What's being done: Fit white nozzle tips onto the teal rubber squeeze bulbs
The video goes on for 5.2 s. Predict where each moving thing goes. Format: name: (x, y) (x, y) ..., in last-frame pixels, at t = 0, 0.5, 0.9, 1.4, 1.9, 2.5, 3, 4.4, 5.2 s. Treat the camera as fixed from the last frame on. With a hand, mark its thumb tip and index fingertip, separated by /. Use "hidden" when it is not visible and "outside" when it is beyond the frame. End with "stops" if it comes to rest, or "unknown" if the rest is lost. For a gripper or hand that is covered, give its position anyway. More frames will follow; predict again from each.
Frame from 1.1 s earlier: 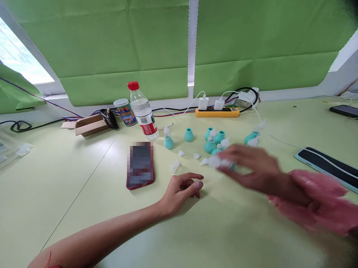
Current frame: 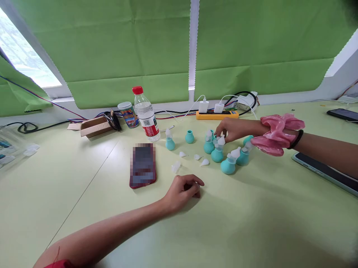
teal rubber squeeze bulb: (220, 139) (219, 139) (210, 150) (192, 171) (185, 174) (191, 186) (194, 193) (184, 179) (185, 181)
clear nozzle with white tip: hidden hidden hidden (206, 168) (203, 174) (206, 186) (208, 191) (204, 170) (205, 172)
left hand: (199, 187)/(204, 189) (199, 188)/(205, 190) (198, 185)/(203, 185) (198, 176)/(195, 168) (194, 177)/(189, 173) (203, 194)/(201, 184) (208, 201)/(206, 190) (198, 179)/(196, 171) (197, 180)/(196, 175)

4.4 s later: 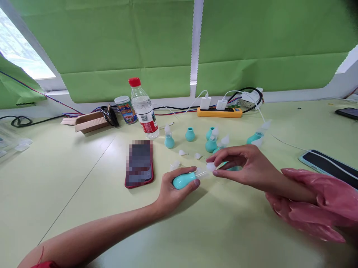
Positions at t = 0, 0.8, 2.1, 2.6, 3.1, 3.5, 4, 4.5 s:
teal rubber squeeze bulb: (183, 180) (184, 183) (186, 187) (196, 140) (196, 143) stops
clear nozzle with white tip: (206, 170) (207, 174) (206, 173) (202, 130) (199, 132) stops
translucent nozzle tube: (175, 166) (175, 166) (175, 166) (179, 168) (184, 170) (187, 171) (191, 170) (192, 170)
left hand: (199, 181)/(197, 172) (197, 183)/(197, 176) (199, 189)/(196, 177) (185, 170)/(188, 156) (183, 171)/(195, 162) (190, 175)/(190, 165) (190, 176)/(191, 167) (187, 170)/(191, 163)
right hand: (213, 172)/(216, 168) (213, 179)/(209, 171) (207, 179)/(206, 170) (203, 132)/(201, 127) unknown

